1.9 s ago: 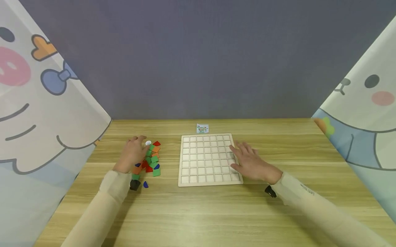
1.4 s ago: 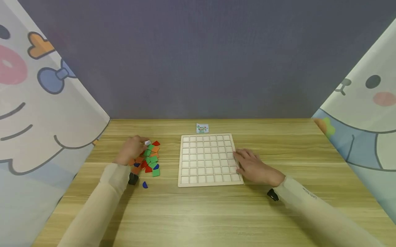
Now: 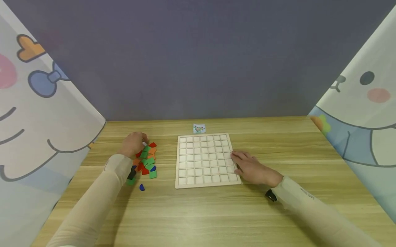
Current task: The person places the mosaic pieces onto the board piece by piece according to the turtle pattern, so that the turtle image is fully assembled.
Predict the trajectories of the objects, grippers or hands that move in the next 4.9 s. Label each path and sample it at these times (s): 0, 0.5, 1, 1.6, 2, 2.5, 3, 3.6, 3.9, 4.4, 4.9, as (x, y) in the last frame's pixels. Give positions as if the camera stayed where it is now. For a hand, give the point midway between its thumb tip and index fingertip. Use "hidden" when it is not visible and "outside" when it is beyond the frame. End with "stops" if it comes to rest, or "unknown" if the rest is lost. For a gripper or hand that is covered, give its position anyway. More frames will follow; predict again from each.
white eye tile: (145, 144) (146, 137) (160, 141) (178, 144) stops
left hand: (141, 145) (146, 138) (158, 144) (178, 148) (181, 150) (182, 146) (182, 148) (170, 143) (158, 145) (147, 158) (143, 167)

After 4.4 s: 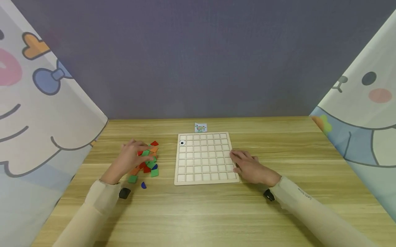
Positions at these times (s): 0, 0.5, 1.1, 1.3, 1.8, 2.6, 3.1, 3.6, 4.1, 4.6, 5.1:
green square tile: (153, 161) (153, 161) (153, 159) (153, 159) (161, 154) (180, 150) stops
left hand: (149, 156) (145, 165) (151, 165) (152, 164) (159, 159) (177, 154) (179, 156) (181, 155) (181, 154) (177, 150) (163, 156)

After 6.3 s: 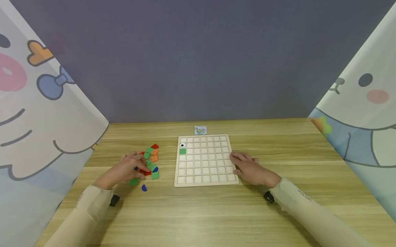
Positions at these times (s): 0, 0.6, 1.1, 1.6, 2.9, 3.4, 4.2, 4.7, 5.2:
red quarter-circle tile: (147, 173) (147, 172) (147, 172) (150, 165) (189, 145) stops
left hand: (143, 179) (145, 178) (142, 177) (146, 170) (188, 149) (189, 149) (184, 150) (164, 151) (148, 172)

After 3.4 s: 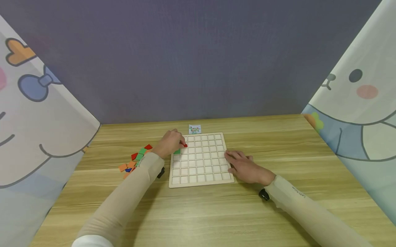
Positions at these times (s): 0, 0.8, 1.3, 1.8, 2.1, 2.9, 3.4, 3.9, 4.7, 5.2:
green square tile: (146, 168) (146, 168) (146, 168) (146, 168) (146, 168) (147, 165) (165, 154) (181, 151) (185, 150) (184, 151)
left hand: (183, 149) (179, 150) (158, 152) (141, 174) (143, 174) (144, 170) (162, 159) (177, 156) (182, 155) (168, 155)

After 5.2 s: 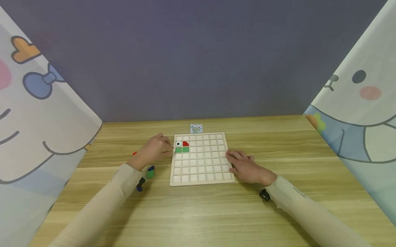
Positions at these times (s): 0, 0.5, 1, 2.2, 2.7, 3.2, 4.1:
green square tile: (142, 163) (142, 163) (142, 163) (144, 163) (147, 156) (169, 153) (187, 156)
left hand: (169, 154) (148, 163) (137, 169) (141, 168) (147, 162) (167, 158) (184, 160)

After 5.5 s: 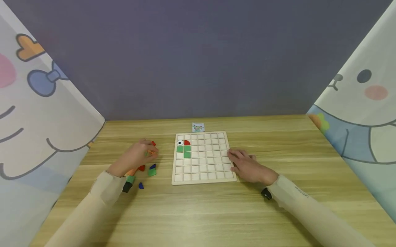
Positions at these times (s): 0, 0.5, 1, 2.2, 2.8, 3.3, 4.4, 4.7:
red quarter-circle tile: (142, 168) (142, 168) (142, 165) (186, 161) stops
left hand: (154, 158) (142, 171) (140, 170) (184, 165) (186, 166) (188, 166) (183, 163) (165, 156)

